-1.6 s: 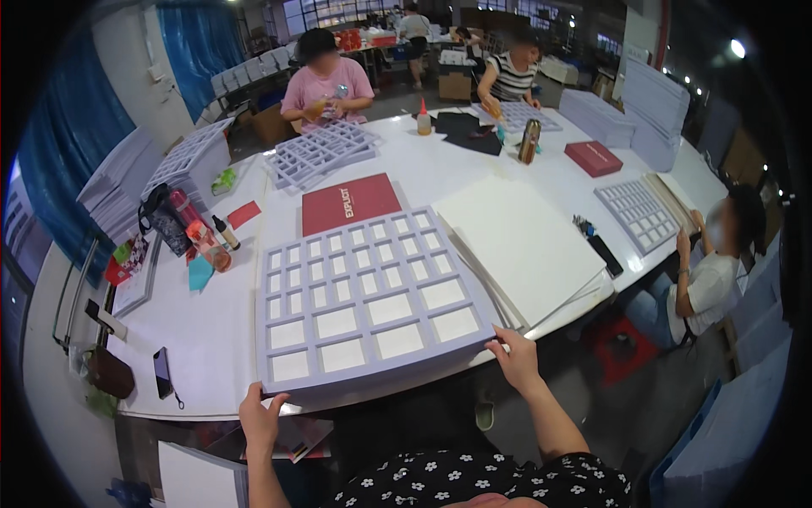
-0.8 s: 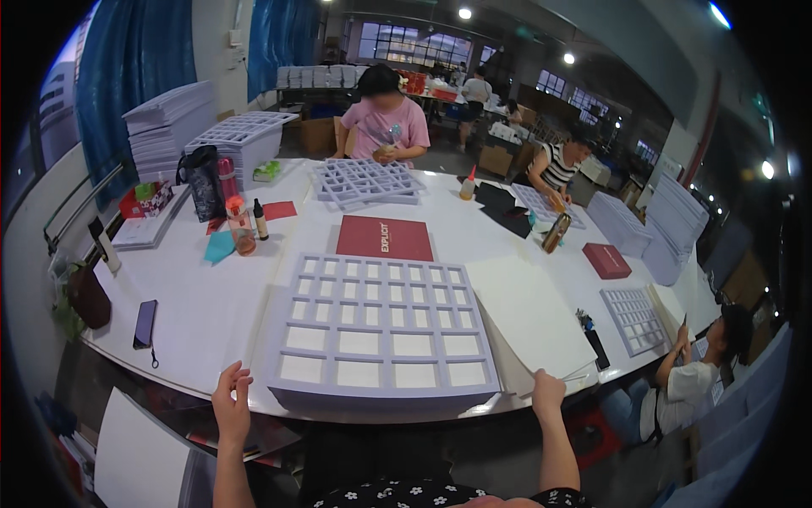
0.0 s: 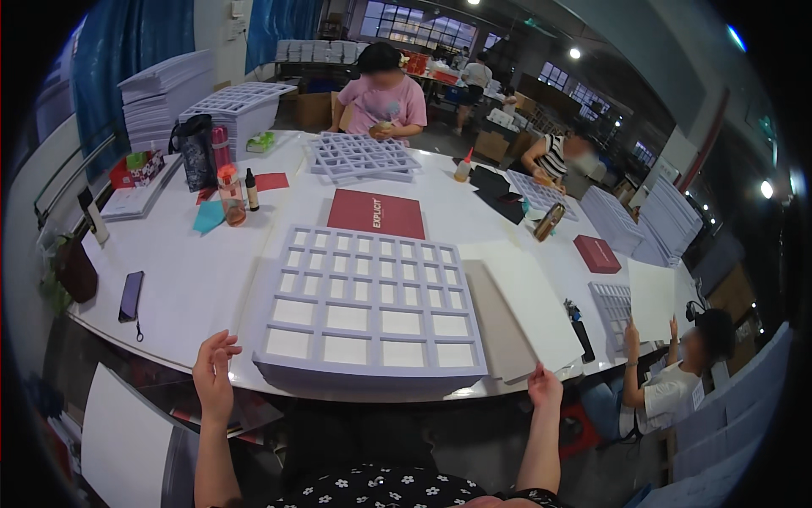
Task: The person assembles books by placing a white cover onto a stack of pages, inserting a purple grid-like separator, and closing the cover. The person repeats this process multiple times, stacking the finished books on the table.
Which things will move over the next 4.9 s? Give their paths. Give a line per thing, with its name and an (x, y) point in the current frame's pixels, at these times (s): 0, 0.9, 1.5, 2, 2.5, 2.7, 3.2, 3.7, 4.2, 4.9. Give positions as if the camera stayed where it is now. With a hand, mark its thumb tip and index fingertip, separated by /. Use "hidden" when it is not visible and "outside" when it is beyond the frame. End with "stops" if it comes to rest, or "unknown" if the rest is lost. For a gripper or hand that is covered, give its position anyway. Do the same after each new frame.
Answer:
large white cover sheet: (530, 305) (368, 286) (377, 292) (389, 295) (391, 294) (388, 297) (382, 301) (372, 306) (362, 305) (361, 313)
left hand: (215, 346)/(225, 332) (236, 330)/(241, 307) (250, 318)/(250, 296) (261, 306)/(262, 286) (261, 303)/(262, 283) (260, 305)/(261, 284) (260, 309)/(259, 289) (265, 314)/(264, 291) stops
right hand: (544, 367)/(544, 362) (480, 354)/(476, 330) (471, 351)/(478, 329) (474, 358)/(479, 336) (471, 359)/(477, 338) (471, 360)/(477, 338) (464, 370)/(480, 340) (439, 398)/(440, 366) (440, 393)/(441, 365) (440, 391)/(446, 364)

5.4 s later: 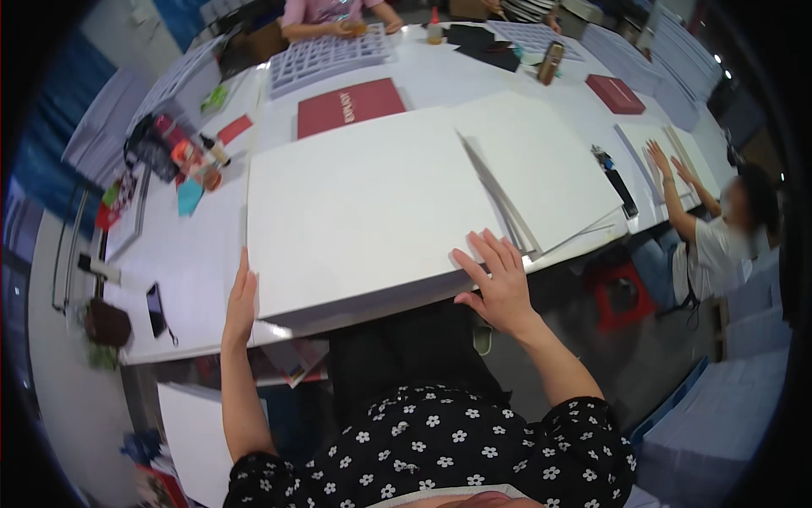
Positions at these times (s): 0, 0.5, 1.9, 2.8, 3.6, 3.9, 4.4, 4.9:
large white cover sheet: (362, 210) (370, 213) (366, 216) (365, 212) (364, 217) (373, 217) (371, 217) (346, 220)
left hand: (254, 274)/(250, 251) (248, 277)/(244, 253) (268, 175)/(262, 167) (268, 169)/(264, 159) (261, 173)/(264, 159) (259, 170)/(259, 159) (262, 187)/(253, 171) (381, 307)/(365, 255)
right hand: (460, 293)/(461, 252) (452, 192)/(458, 178) (442, 131)/(449, 113) (442, 127)/(448, 111) (420, 140)/(426, 117) (411, 139)/(428, 113) (455, 214)/(464, 171) (415, 331)/(423, 261)

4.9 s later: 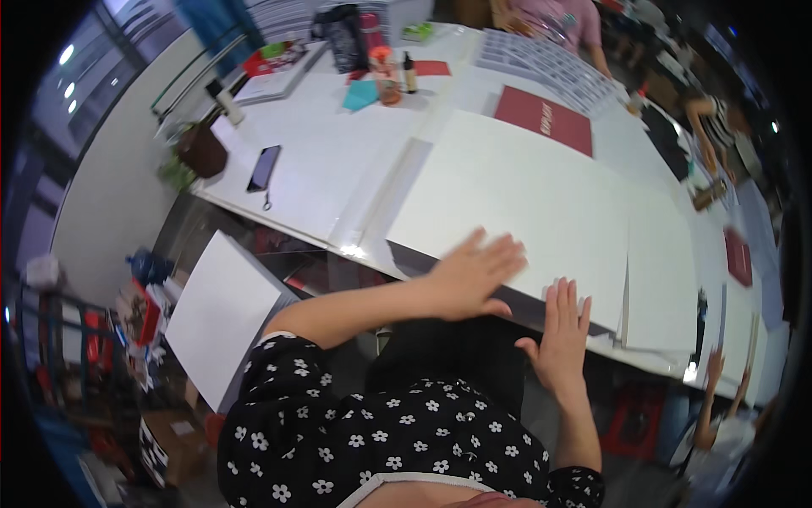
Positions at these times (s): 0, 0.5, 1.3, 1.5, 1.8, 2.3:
left hand: (502, 305)/(519, 254) (392, 238)/(380, 215) (440, 175)/(437, 160) (448, 156)/(443, 147) stops
right hand: (516, 342)/(560, 290) (637, 323)/(640, 307) (623, 313)/(629, 297) (622, 315)/(628, 299) stops

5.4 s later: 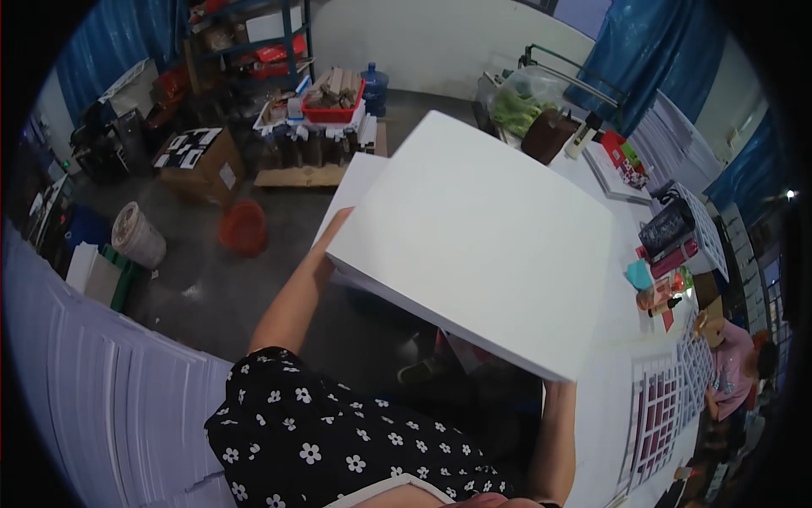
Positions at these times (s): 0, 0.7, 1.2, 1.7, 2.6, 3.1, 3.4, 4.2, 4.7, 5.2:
large white cover sheet: (476, 241) (445, 193) stops
stack of purple grid trays: (438, 324) (427, 260) stops
left hand: (371, 217)/(380, 217) (306, 193)/(312, 197) (444, 141)/(445, 151) (579, 382)/(592, 365) (590, 373)/(591, 359) (616, 354)/(610, 340) (610, 354)/(607, 338) (576, 367)/(588, 351) stops
right hand: (563, 319)/(553, 305) (517, 310)/(503, 309) (573, 447)/(586, 441) (564, 468)/(580, 470) (570, 414)/(580, 407) (595, 406)/(598, 379) (578, 414)/(577, 395) (623, 446)/(653, 438) (624, 440)/(657, 412) (615, 461)/(654, 432)

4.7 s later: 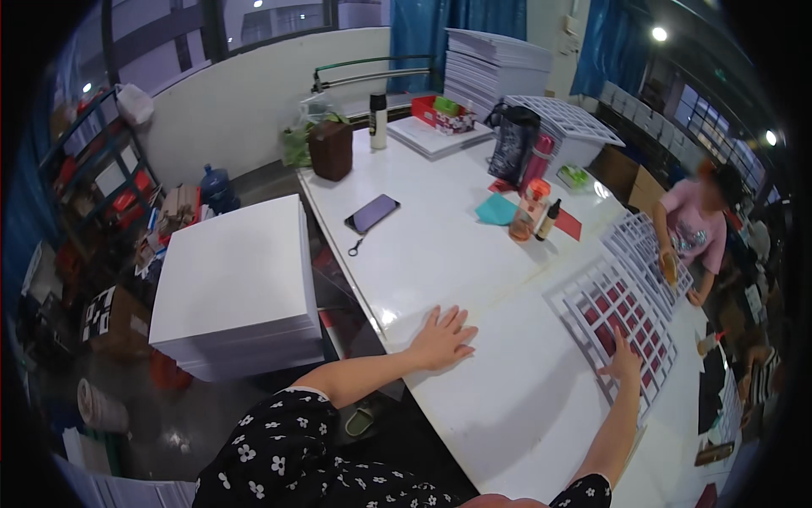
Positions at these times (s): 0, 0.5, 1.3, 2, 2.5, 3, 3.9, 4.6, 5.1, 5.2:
purple grid separator: (619, 333) (619, 357) (540, 417) (528, 420) (528, 424) (528, 424) (528, 424) hidden hidden hidden
large white cover sheet: outside outside outside outside outside outside (629, 463) (550, 425) (541, 437) (544, 435)
left hand: (472, 350)/(473, 328) (472, 346)/(474, 326) (450, 331)/(451, 327) (398, 357)/(407, 355) (427, 378)/(439, 372) (451, 404)/(464, 401) (462, 392)/(471, 399) (458, 376)/(469, 359) stops
right hand: (601, 377)/(621, 326) (590, 414)/(619, 360) (477, 477)/(505, 437) (461, 473)/(498, 441) outside outside outside outside/(561, 507) outside outside

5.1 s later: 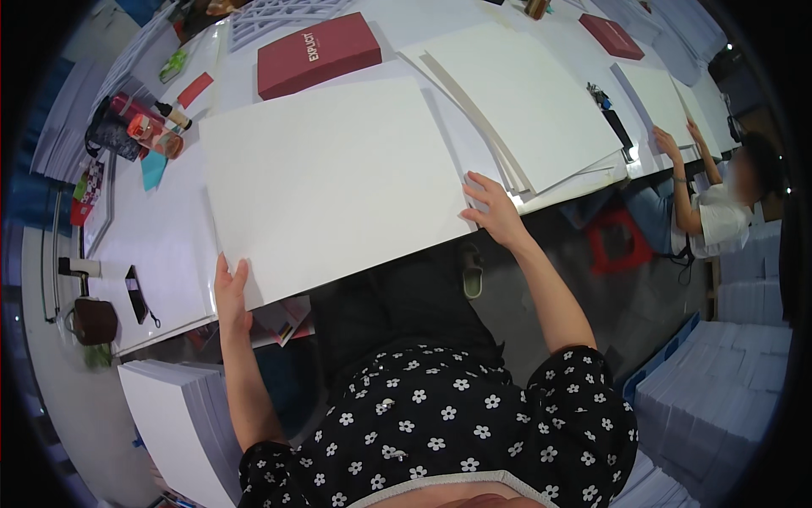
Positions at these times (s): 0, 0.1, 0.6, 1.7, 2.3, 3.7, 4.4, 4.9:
large white cover sheet: (336, 184) (336, 181) (331, 180) (321, 191) (311, 196) (295, 213) (343, 188) (343, 187)
left hand: (244, 259)/(238, 241) (243, 260)/(237, 242) (243, 259)/(236, 242) (251, 260)/(245, 243) (255, 258)/(247, 240) (263, 264)/(247, 244) (252, 268)/(242, 246) (251, 269)/(240, 247)
right hand: (463, 216)/(463, 188) (462, 216)/(463, 187) (462, 215)/(463, 188) (432, 277)/(424, 234) (422, 286)/(412, 238) (399, 294)/(376, 259) (416, 236)/(440, 195) (389, 153)/(409, 128)

